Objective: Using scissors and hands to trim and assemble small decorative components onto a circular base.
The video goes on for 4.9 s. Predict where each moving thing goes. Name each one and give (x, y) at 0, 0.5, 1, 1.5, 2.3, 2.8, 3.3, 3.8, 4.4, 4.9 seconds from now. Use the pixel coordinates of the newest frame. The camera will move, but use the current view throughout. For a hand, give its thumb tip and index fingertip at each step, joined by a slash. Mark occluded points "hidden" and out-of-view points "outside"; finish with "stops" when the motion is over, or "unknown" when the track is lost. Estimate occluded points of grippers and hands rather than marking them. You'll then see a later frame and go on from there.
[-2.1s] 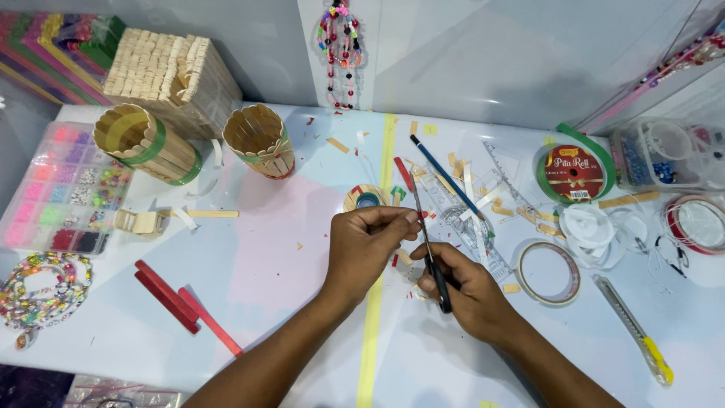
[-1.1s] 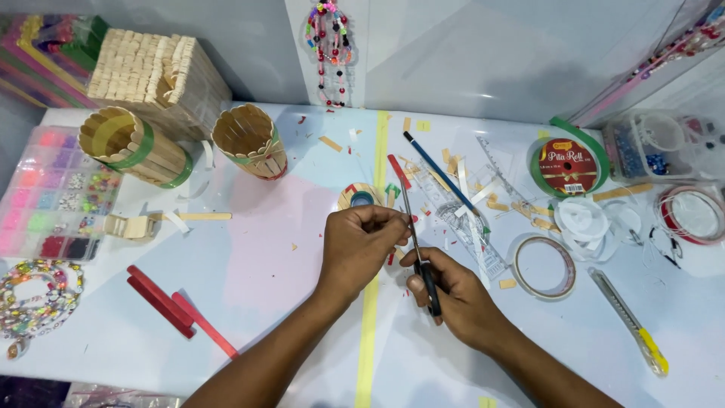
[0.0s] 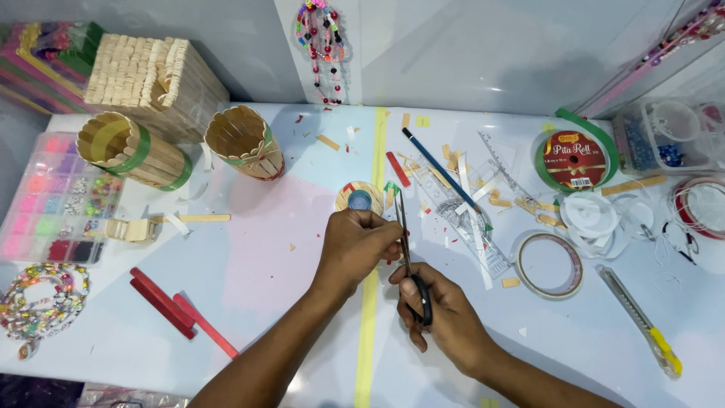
black-handled scissors: (409, 266) (409, 265) (411, 266) (411, 267) (410, 267) (409, 266) (456, 238) (441, 245) (443, 277) (443, 277)
left hand: (395, 234)/(401, 240) (396, 237)/(400, 244) (398, 238)/(402, 246) (398, 236)/(401, 247) (400, 236)/(397, 246) (397, 236)/(398, 245) (378, 212)/(384, 215) (360, 195)/(365, 198) (348, 189)/(354, 191) (348, 186)/(354, 189)
right hand: (403, 281)/(391, 284) (406, 278)/(395, 287) (406, 278)/(395, 290) (405, 278)/(394, 290) (405, 279)/(393, 292) (405, 279)/(389, 286) (449, 274)/(456, 253) (457, 279)/(457, 265) (432, 123)/(425, 116) (426, 146)/(426, 139)

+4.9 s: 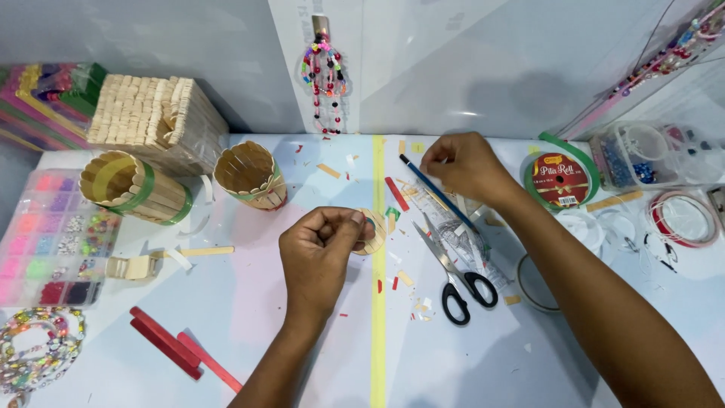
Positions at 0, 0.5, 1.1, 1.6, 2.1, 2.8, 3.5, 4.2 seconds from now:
small red stick piece: hidden hidden (416, 250) hidden hidden (359, 218) (354, 216) (349, 214)
tiny rounded red cutout: (425, 150) (425, 150) (422, 210) (419, 262) hidden hidden hidden (394, 295)
left hand: (359, 217)/(364, 219) (362, 217)/(365, 217) (411, 250)/(412, 249) (378, 226)/(379, 224) (360, 216)/(363, 217) (349, 212)/(353, 214) (344, 209)/(349, 209) (338, 208)/(345, 208)
right hand: (425, 172)/(424, 166) (419, 246)/(412, 247) (424, 261)/(417, 239) (428, 263)/(420, 260) (427, 268)/(422, 264) (400, 289)/(389, 291) (387, 285)/(384, 285) (382, 272)/(376, 276)

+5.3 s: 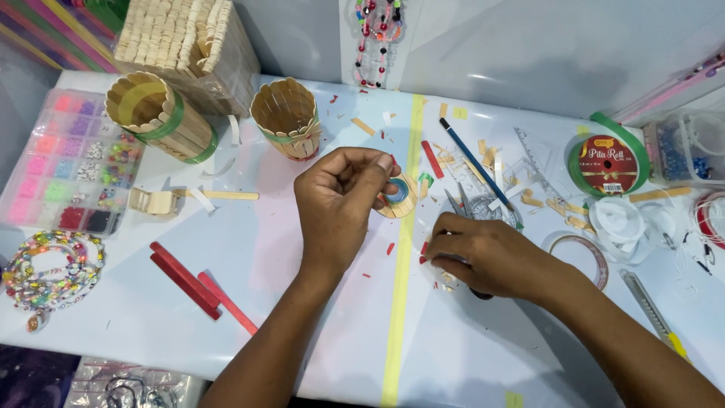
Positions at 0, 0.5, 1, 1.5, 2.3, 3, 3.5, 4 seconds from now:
small red stick piece: (394, 169) (396, 170) (397, 169) (398, 170) (399, 171) (399, 172) (427, 194) (451, 214)
tiny rounded red cutout: (423, 260) (421, 259) (410, 259) (398, 259) (391, 252) stops
left hand: (385, 160)/(390, 163) (387, 161)/(391, 163) (388, 159)/(392, 162) (389, 160)/(393, 162) (389, 162)/(393, 165) (390, 163)/(394, 166) (423, 189)/(426, 188) (441, 215)/(444, 213)
right hand: (436, 263)/(433, 261) (442, 260)/(434, 258) (419, 261)/(418, 265) (406, 257)/(406, 256) (399, 257)/(393, 252) (399, 255)/(394, 249) (446, 222)/(438, 212) (457, 221)/(455, 205)

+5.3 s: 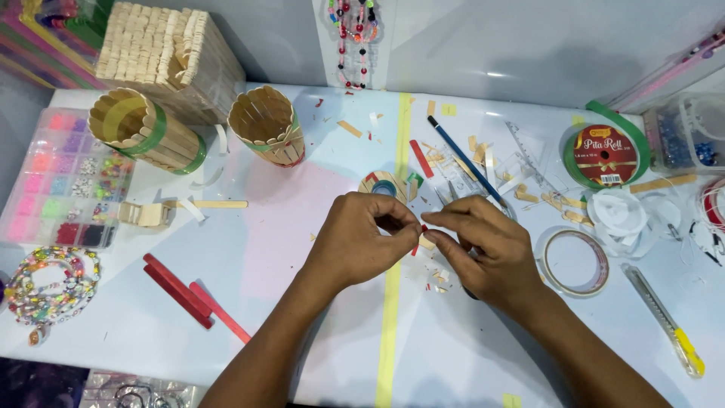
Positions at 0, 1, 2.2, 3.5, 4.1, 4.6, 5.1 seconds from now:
small red stick piece: (424, 228) (391, 249) (381, 246) stops
left hand: (420, 230)/(417, 232) (354, 263)/(364, 262) (364, 266)/(370, 251) (358, 267)/(375, 248) stops
right hand: (433, 229)/(424, 217) (398, 254)/(395, 246) (389, 251)/(381, 243) stops

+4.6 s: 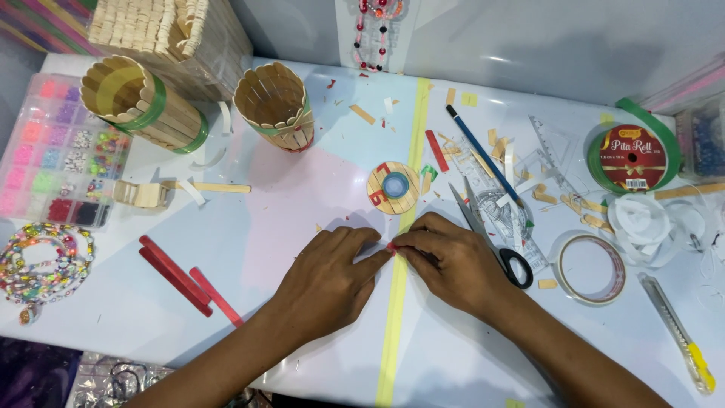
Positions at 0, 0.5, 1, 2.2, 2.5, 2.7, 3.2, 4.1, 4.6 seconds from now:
small red stick piece: (392, 245) (392, 245) (392, 246) (398, 253) (412, 248) (421, 245) (437, 245) (449, 228) (449, 234)
left hand: (364, 263)/(388, 247) (365, 265)/(389, 247) (366, 263)/(390, 248) (367, 265)/(391, 248) (367, 261)/(388, 249) (393, 257)/(402, 247) (430, 250)/(439, 247) (440, 236)/(443, 232) (437, 237)/(443, 233)
right hand: (401, 249)/(391, 243) (402, 249)/(391, 241) (402, 250)/(390, 244) (406, 257)/(406, 257) (419, 251)/(418, 251) (436, 254)/(428, 249) (451, 253)/(445, 241) (488, 231)/(482, 217) (464, 240)/(455, 227)

